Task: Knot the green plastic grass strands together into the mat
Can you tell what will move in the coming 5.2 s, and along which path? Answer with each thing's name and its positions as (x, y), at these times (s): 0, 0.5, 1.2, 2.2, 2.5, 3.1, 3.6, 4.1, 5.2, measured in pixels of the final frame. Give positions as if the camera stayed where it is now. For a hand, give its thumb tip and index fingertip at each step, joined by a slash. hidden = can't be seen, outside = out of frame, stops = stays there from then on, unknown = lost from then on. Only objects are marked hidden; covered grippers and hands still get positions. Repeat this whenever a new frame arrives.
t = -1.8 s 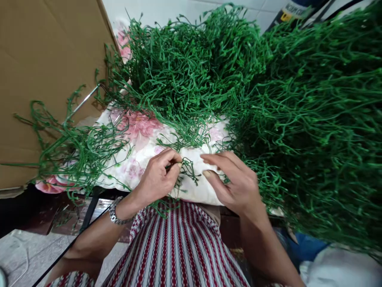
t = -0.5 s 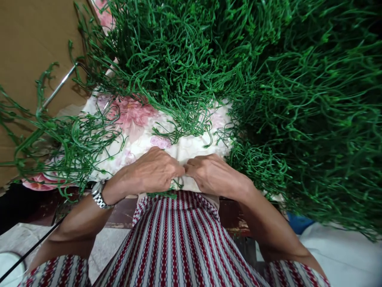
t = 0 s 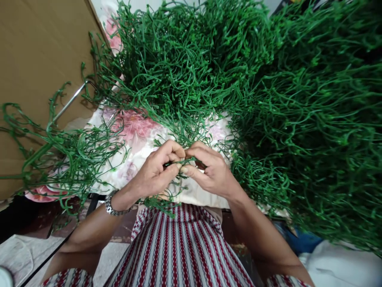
branching green plastic grass sprig: (171, 185) (174, 194) (170, 183) (169, 186) (170, 188) (174, 186) (168, 185) (170, 193) (172, 192)
small bunch of short green plastic strands: hidden hidden hidden (196, 167) (192, 167) (199, 165) (231, 159) (188, 171) (193, 170)
left hand: (178, 164)/(183, 157) (175, 176)/(170, 185) (176, 165)/(176, 172) (180, 156)/(176, 157) (184, 156)/(181, 157) (182, 154)/(181, 157) (184, 148)/(180, 150) (185, 148)/(184, 149) (183, 173)/(180, 170)
right hand: (184, 167)/(183, 156) (193, 175)/(192, 178) (206, 170)/(201, 171) (185, 168)/(184, 171) (181, 167)/(182, 170) (190, 163)/(188, 167) (219, 155)/(214, 157) (172, 175)/(174, 172) (185, 172)/(186, 174)

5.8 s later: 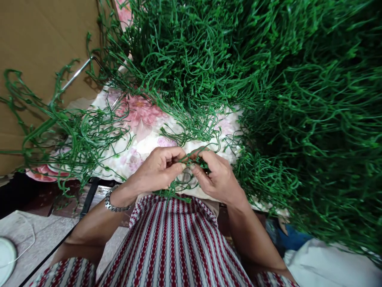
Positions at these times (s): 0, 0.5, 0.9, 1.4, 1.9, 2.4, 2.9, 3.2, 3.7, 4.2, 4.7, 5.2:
branching green plastic grass sprig: (176, 186) (175, 185) (177, 186) (176, 202) (168, 190) (169, 186) (170, 181) (173, 181) (160, 205) (171, 181) (175, 181) (175, 184)
small bunch of short green plastic strands: (200, 163) (199, 167) (199, 167) (199, 180) (197, 159) (197, 163) (201, 160) (198, 160) (224, 196) (218, 160) (205, 159) (202, 163)
left hand: (187, 166)/(183, 171) (178, 169)/(172, 174) (184, 169)/(175, 178) (182, 191)/(161, 182) (188, 156)/(173, 166) (183, 152)/(171, 162) (190, 151)/(187, 151) (189, 154)/(181, 159) (178, 205)/(176, 207) (187, 147)/(179, 151) (190, 147)/(185, 152) (192, 151)/(182, 157)
right hand: (191, 166)/(190, 163) (188, 169)/(187, 168) (189, 168)/(188, 171) (191, 189)/(195, 194) (184, 163)/(189, 159) (190, 163)/(188, 164) (193, 160)/(191, 161) (194, 159)/(189, 156) (205, 199)/(204, 206) (206, 155)/(200, 159) (188, 160)/(188, 155) (188, 161)/(191, 159)

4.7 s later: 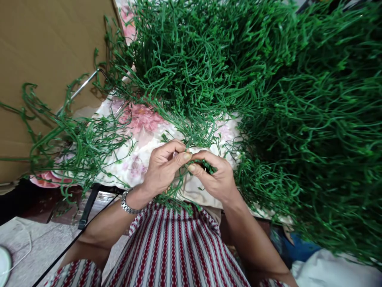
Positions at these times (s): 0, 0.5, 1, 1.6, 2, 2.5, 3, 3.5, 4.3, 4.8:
branching green plastic grass sprig: (176, 187) (176, 190) (174, 196) (176, 193) (174, 194) (169, 201) (172, 196) (166, 204) (176, 177) (180, 184)
small bunch of short green plastic strands: (206, 166) (203, 169) (208, 171) (208, 170) (208, 175) (205, 182) (205, 178) (207, 188) (244, 178) (223, 172)
left hand: (191, 154)/(186, 158) (193, 158)/(183, 163) (188, 169)/(187, 168) (195, 174)/(184, 178) (195, 179)/(179, 181) (190, 190)/(168, 187) (193, 178)/(176, 183) (191, 200)/(167, 191) (182, 154)/(171, 166) (195, 150)/(191, 159)
right hand: (189, 166)/(189, 162) (189, 168)/(192, 165) (193, 172)/(193, 170) (194, 169)/(195, 169) (193, 175)/(194, 177) (190, 184)/(194, 188) (188, 184)/(193, 180) (194, 201)/(202, 200) (225, 173)/(227, 180) (201, 172)/(205, 159)

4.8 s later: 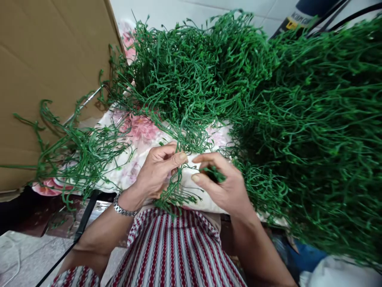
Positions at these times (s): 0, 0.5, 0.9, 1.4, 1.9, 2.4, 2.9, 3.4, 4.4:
branching green plastic grass sprig: (175, 185) (179, 185) (178, 188) (177, 187) (172, 177) (176, 183) (178, 187) (179, 183) (181, 180)
small bunch of short green plastic strands: (213, 173) (200, 171) (195, 170) (196, 173) (231, 178) (192, 178) (200, 177) (204, 172) (194, 172)
left hand: (188, 154)/(184, 163) (187, 157)/(190, 160) (186, 160)/(190, 159) (183, 157)/(185, 163) (173, 144)/(171, 155) (188, 148)/(188, 161) (181, 169)/(182, 152) (181, 166)/(179, 167) (183, 166)/(179, 176)
right hand: (194, 174)/(197, 162) (186, 169)/(190, 174) (181, 172)/(188, 174) (183, 171)/(183, 172) (217, 171)/(212, 176) (179, 180)/(182, 178) (190, 176)/(189, 174) (187, 174)/(187, 166) (191, 169)/(185, 161)

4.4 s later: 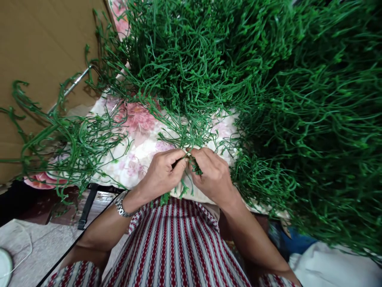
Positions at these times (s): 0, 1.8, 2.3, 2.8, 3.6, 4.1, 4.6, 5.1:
branching green plastic grass sprig: (182, 174) (193, 154) (178, 189) (179, 194) (174, 196) (170, 205) (171, 187) (180, 190)
small bunch of short green plastic strands: (196, 166) hidden (226, 185) (201, 180) (202, 179) (206, 182) (210, 173) (201, 174)
left hand: (185, 160)/(180, 170) (217, 129)/(216, 138) (192, 168)/(196, 168) (191, 172)/(193, 171) (191, 169)/(184, 175) (192, 188)/(180, 205) (186, 165)/(190, 169) (189, 165)/(197, 164)
right hand: (193, 162)/(187, 154) (262, 187)/(257, 194) (207, 181)/(211, 188) (187, 178)/(190, 180) (195, 177)/(191, 178) (194, 189)/(195, 193) (194, 171)/(193, 172) (184, 174)/(181, 165)

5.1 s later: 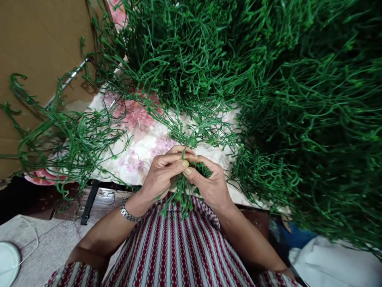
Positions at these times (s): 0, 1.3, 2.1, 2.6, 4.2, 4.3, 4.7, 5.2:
branching green plastic grass sprig: (180, 185) (166, 172) (173, 175) (171, 186) hidden hidden (78, 170) (88, 169)
small bunch of short green plastic strands: (202, 169) (210, 181) hidden hidden hidden hidden hidden hidden
left hand: (189, 160)/(198, 159) (169, 143)/(166, 152) (177, 155)/(177, 162) (188, 167)/(188, 173) unknown
right hand: (184, 169)/(181, 161) (196, 187)/(194, 192) (295, 163)/(307, 147) (228, 177)/(222, 161) (208, 140)/(224, 109) (210, 142)/(225, 111) (222, 161)/(225, 137) (174, 170)/(170, 160)

